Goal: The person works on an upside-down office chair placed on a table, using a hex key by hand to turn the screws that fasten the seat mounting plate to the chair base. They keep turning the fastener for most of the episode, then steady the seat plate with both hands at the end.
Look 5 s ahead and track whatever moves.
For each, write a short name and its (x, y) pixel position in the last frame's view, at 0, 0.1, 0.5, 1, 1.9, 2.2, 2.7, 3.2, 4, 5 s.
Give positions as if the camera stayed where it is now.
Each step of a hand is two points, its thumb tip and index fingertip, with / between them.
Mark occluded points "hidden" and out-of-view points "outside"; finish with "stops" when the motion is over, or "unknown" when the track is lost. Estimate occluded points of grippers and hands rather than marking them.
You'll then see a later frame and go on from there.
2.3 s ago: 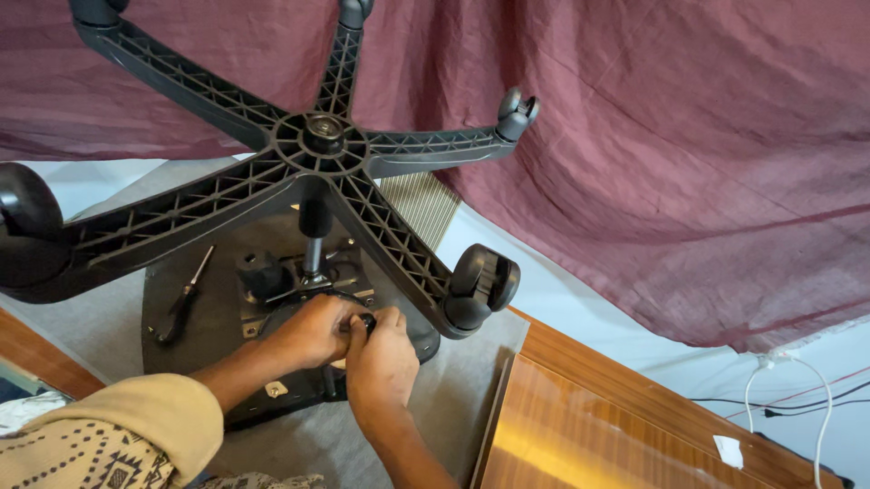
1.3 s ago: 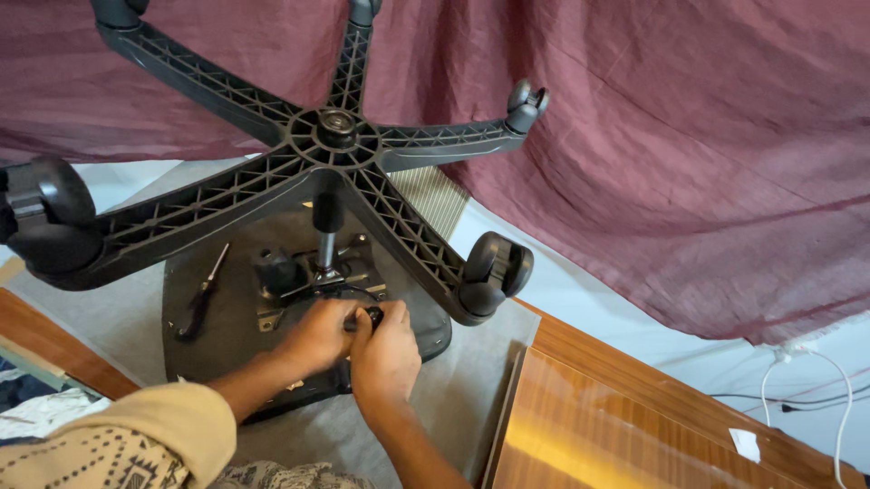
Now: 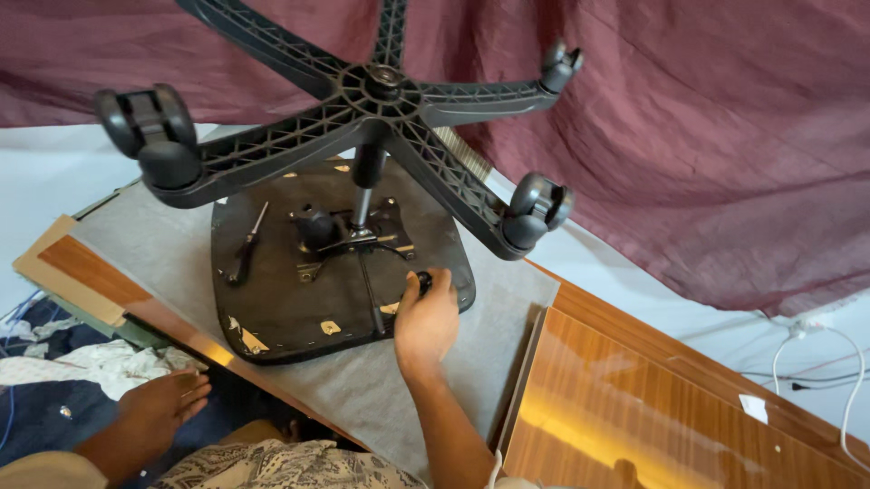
black-handled screwdriver: (423, 283) (420, 281) (426, 286) (434, 296) (418, 287) (424, 293) (408, 271) (392, 273) (385, 285) (359, 268)
black office chair: (370, 160) (370, 160) (370, 167) (369, 174) (373, 169) (374, 169) (386, 181) (367, 166) stops
left hand: (198, 367)/(205, 363) (202, 359)/(212, 353) (250, 343)/(257, 339) (275, 371)/(269, 364) (274, 360)/(269, 357) (270, 363)/(268, 364) (273, 350)/(273, 350) (347, 288)/(355, 276) (395, 294)/(393, 270) (365, 275)/(363, 253)
right hand: (413, 274)/(431, 272) (407, 271)/(427, 271) (418, 277)/(435, 276) (431, 285)/(451, 288) (408, 280)/(429, 278) (413, 286)/(435, 286) (398, 271)/(415, 264) (380, 274)/(399, 269) (373, 406)/(391, 393) outside

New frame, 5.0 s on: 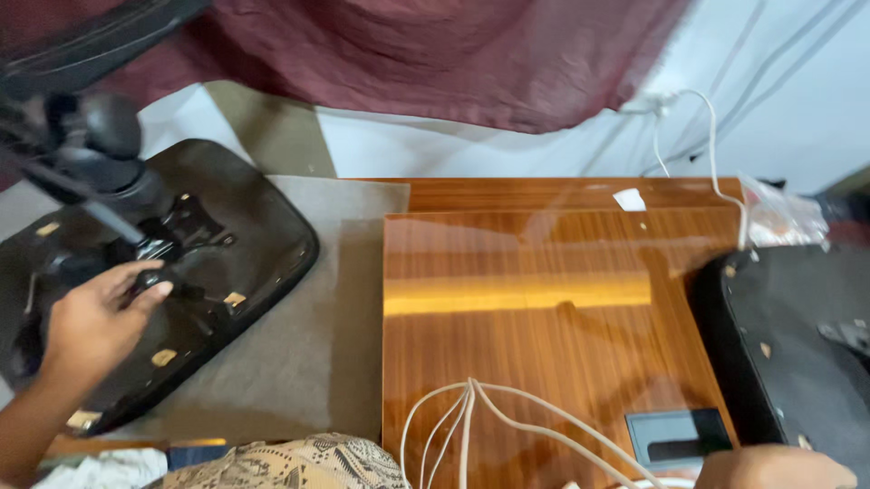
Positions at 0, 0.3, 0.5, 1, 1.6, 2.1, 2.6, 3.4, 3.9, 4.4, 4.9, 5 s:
black-handled screwdriver: (158, 285) (144, 281) (138, 285) (164, 290) (162, 288) (164, 293) (153, 305) (68, 304) (175, 254) (230, 257) (217, 265) (220, 261)
small metal screw: hidden hidden hidden hidden hidden hidden hidden hidden hidden (232, 316) (214, 309) (203, 313)
left hand: (166, 289)/(156, 268) (144, 292)/(141, 269) (138, 295)/(135, 275) (168, 303)/(163, 276) (167, 298)/(154, 272) (179, 296)/(165, 272) (160, 316)/(155, 289) (71, 314)/(66, 290) (169, 321)/(169, 311) (242, 324)/(238, 313) (217, 314)/(220, 310) (188, 318)/(189, 318)
right hand: (730, 407)/(758, 420) (726, 424)/(748, 436) (693, 400)/(709, 411) (605, 312)/(613, 319) (370, 270)/(370, 274) (290, 293)/(286, 297) (353, 299)/(355, 303) (112, 356)/(114, 266) (138, 258)/(167, 236) (201, 248)/(227, 243) (191, 266)/(226, 253) (195, 259)/(231, 249)

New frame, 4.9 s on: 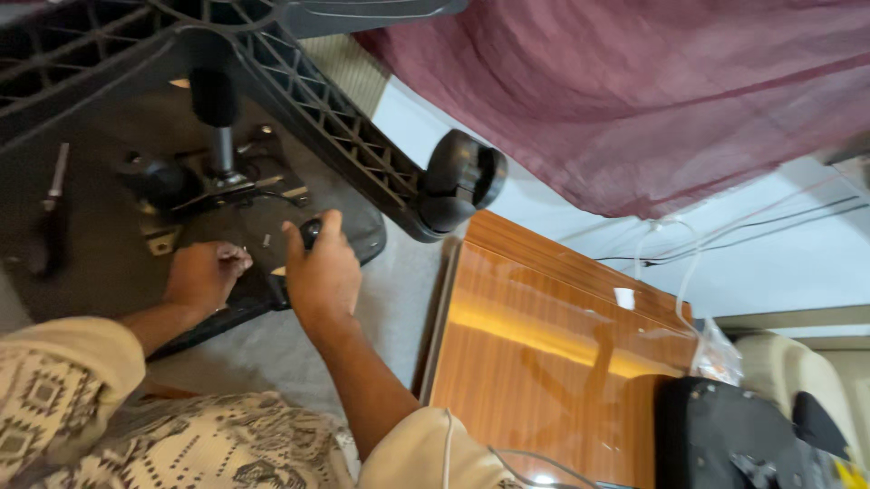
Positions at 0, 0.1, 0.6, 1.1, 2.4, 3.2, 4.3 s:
black-handled screwdriver: (310, 234) (312, 229) (307, 219) (305, 222) (204, 209) (184, 207) (184, 206)
small metal screw: (242, 254) (228, 253) (154, 250) (174, 244) hidden (172, 243) (172, 241)
left hand: (246, 261)/(246, 256) (214, 254)/(211, 253) (143, 247)/(148, 246) (167, 241)/(171, 240) (169, 231)/(182, 233) (167, 226)/(178, 230) (139, 220)/(171, 231)
right hand: (287, 226)/(320, 224) (290, 219)/(324, 221) (289, 207)/(317, 219) (282, 212)/(314, 217) (169, 211)/(200, 197) (149, 204)/(184, 199) (146, 205)/(186, 194)

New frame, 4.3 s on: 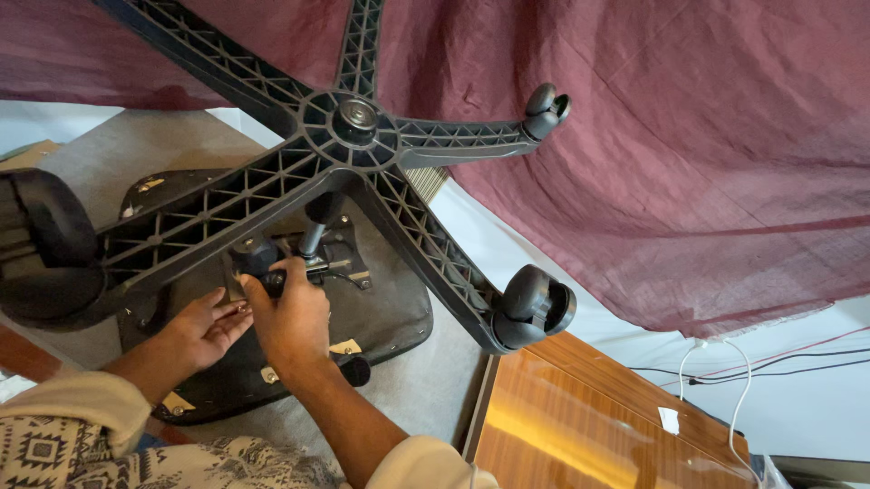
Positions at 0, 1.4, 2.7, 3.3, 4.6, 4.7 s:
black-handled screwdriver: (273, 283) (245, 266) (257, 272) (269, 271) (243, 270) (233, 269)
left hand: (222, 284)/(244, 296) (246, 307)/(239, 311) (249, 309)/(239, 308) (252, 307)/(236, 313) (247, 296)/(236, 302) (245, 297)/(232, 309)
right hand: (246, 279)/(277, 272) (225, 271)/(250, 254) (253, 287)/(259, 252) (251, 265)/(279, 254) (218, 271)/(244, 264) (217, 274)/(239, 263)

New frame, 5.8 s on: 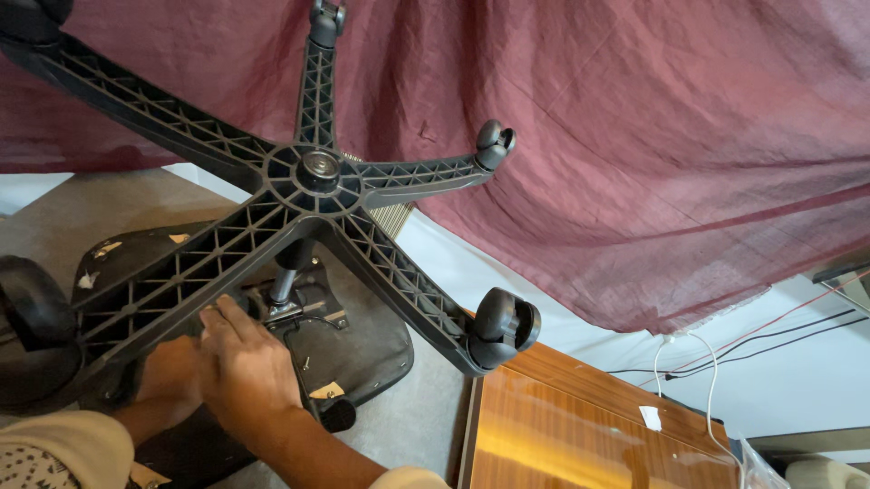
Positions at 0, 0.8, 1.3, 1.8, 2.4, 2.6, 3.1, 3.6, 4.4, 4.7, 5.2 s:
black-handled screwdriver: hidden (229, 323) (218, 332) (213, 327) (201, 311) (201, 314) (210, 304) (218, 305) stops
left hand: (224, 357)/(210, 359) (228, 358)/(213, 364) (231, 364)/(206, 364) (219, 353)/(208, 314) (203, 327)/(209, 295) (206, 336)/(206, 299) (203, 316)/(206, 282) (218, 318)/(216, 284) (226, 322)/(217, 295) (218, 328)/(224, 296) (216, 326)/(226, 307)
right hand: (202, 338)/(208, 313) (203, 330)/(217, 325) (215, 331)/(215, 319) (220, 308)/(237, 302) (197, 313)/(216, 307) (185, 319)/(218, 313) (192, 307)/(210, 300) (208, 314)/(224, 294) (203, 314)/(226, 306) (203, 316)/(223, 300) (204, 303)/(219, 294)

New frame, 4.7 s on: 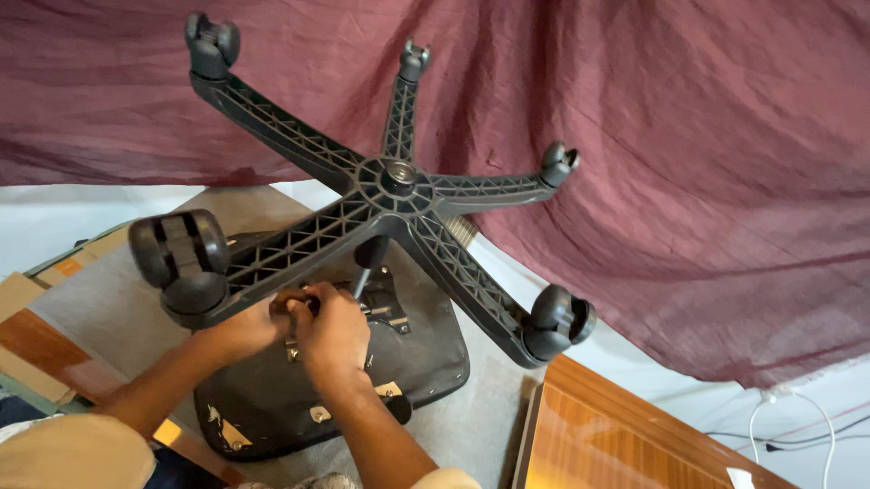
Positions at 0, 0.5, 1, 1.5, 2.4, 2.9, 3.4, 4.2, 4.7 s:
left hand: (301, 320)/(308, 293) (299, 319)/(308, 304) (301, 315)/(306, 297) (300, 331)/(312, 299) (305, 335)/(306, 301) (307, 317)/(319, 283) (303, 317)/(305, 297) (314, 322)/(325, 305) (307, 316)/(309, 305)
right hand: (293, 304)/(309, 292) (295, 293)/(307, 288) (292, 302)/(309, 287) (290, 301)/(301, 292) (289, 302)/(305, 293) (297, 302)/(307, 286) (296, 309)/(310, 303) (304, 304)/(324, 306) (290, 305)/(293, 303)

